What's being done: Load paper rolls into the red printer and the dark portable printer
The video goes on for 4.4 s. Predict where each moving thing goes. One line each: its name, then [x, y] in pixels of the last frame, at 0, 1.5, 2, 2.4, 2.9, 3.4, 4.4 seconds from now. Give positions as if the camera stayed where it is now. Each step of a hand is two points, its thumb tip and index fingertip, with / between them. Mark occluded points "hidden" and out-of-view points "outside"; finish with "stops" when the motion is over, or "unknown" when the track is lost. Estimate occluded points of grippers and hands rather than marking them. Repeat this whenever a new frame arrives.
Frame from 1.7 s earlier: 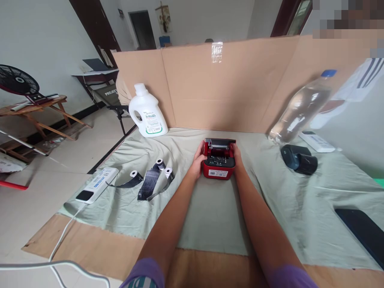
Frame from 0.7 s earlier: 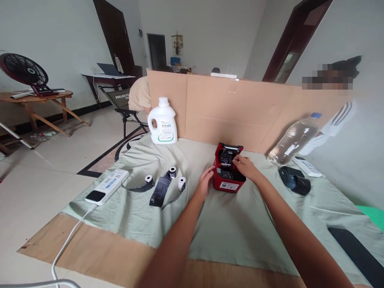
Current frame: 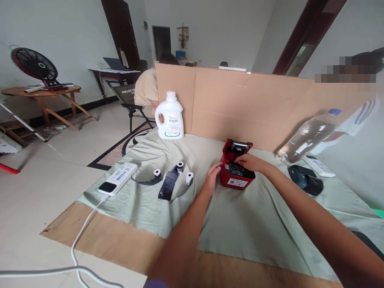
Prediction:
black paper roll with white end: [190, 178] [188, 178] [183, 182] [216, 154] [240, 160] [233, 163] hidden
right hand: [239, 163]/[236, 165] [190, 173]/[189, 174] [183, 184]/[181, 183] [216, 156]/[210, 147] [243, 161]/[235, 156] [238, 163]/[230, 158] [250, 162]/[250, 153]

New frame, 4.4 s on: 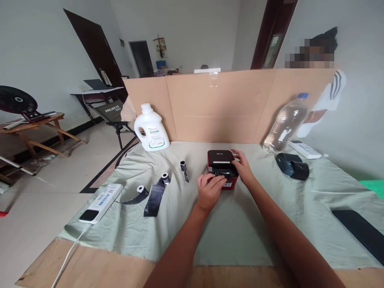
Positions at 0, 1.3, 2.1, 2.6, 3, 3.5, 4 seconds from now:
red printer with black lid: [222, 168] [223, 169] [161, 144] [155, 152] [160, 153] stops
dark portable printer: [292, 166] [292, 166] [292, 166] [292, 166] [292, 166] [289, 165] [234, 170]
left hand: [222, 184]/[227, 180] [221, 180]/[212, 165] [161, 157]/[150, 134] [155, 163]/[150, 147] [155, 159]/[142, 147] [243, 235]/[250, 215] [244, 236]/[250, 215]
right hand: [232, 159]/[231, 150] [233, 163]/[228, 155] [165, 157]/[167, 134] [157, 161]/[161, 149] [186, 162]/[190, 149] [282, 162]/[296, 158] [228, 170]/[237, 158]

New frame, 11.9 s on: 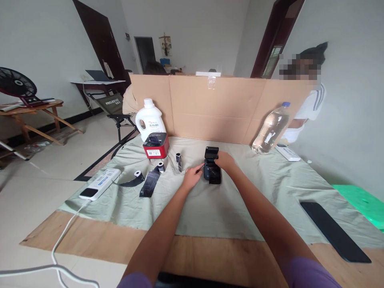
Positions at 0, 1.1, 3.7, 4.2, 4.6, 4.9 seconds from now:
black paper roll with long wide tail: [161, 167] [161, 167] [159, 155] [203, 152] [209, 151] [209, 154]
small black paper roll with curled tail: [212, 163] [194, 149] [186, 152] stops
left hand: [201, 171]/[204, 163] [200, 170]/[204, 170] [199, 170]/[204, 168] [208, 179]/[212, 178] [214, 187]/[217, 182] [203, 169]/[196, 158]
right hand: [216, 162]/[215, 158] [190, 149]/[191, 146] [161, 159]/[155, 157] [205, 153]/[208, 151] [214, 150]/[214, 149] [214, 153]/[213, 150]

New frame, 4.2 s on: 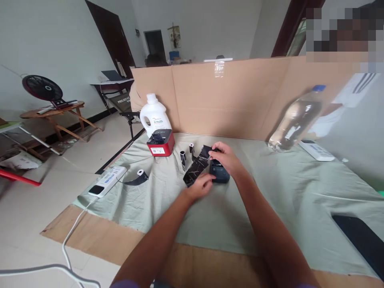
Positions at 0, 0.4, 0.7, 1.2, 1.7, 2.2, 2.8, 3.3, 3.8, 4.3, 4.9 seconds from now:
dark portable printer: [220, 171] [221, 169] [221, 169] [221, 169] [221, 169] [220, 166] [219, 172] [219, 170] [282, 159] [293, 165] [291, 165]
black paper roll with long wide tail: [207, 152] [214, 151] [214, 154] [217, 163] [217, 167] [219, 172] [220, 182] hidden hidden hidden hidden
left hand: [213, 182]/[218, 181] [220, 191]/[223, 186] [208, 171]/[200, 158] [214, 176]/[211, 166] [214, 176]/[213, 168] [219, 182]/[218, 182] [219, 183]/[218, 184] [211, 174]/[210, 167] [274, 163]/[269, 154] [289, 167]/[285, 158] [148, 137]/[144, 135]
right hand: [209, 153]/[213, 151] [220, 150]/[220, 148] [220, 154]/[219, 149] [224, 160]/[218, 155] [224, 162]/[219, 160] [226, 151]/[224, 147] [222, 164]/[222, 158] [223, 161]/[222, 163] [295, 149]/[281, 153] [311, 157]/[299, 159] [199, 150]/[194, 146]

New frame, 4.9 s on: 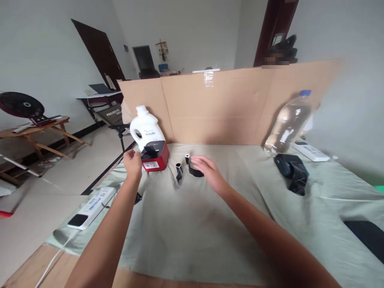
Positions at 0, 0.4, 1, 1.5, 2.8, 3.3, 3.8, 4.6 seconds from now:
red printer with black lid: [155, 157] [154, 155] [231, 162] [234, 170] stops
small black paper roll with curled tail: [188, 160] [188, 160] [188, 160] [188, 160] [186, 165] [175, 174] stops
left hand: [139, 152]/[135, 150] [143, 154]/[146, 154] [220, 164]/[215, 154] [201, 157]/[203, 156] [186, 164]/[185, 159] [202, 164]/[197, 153] [222, 170]/[215, 158] [232, 166]/[237, 165]
right hand: [196, 162]/[190, 159] [154, 166]/[165, 150] [231, 176]/[247, 154] [236, 183]/[250, 165] [235, 183]/[246, 165] stops

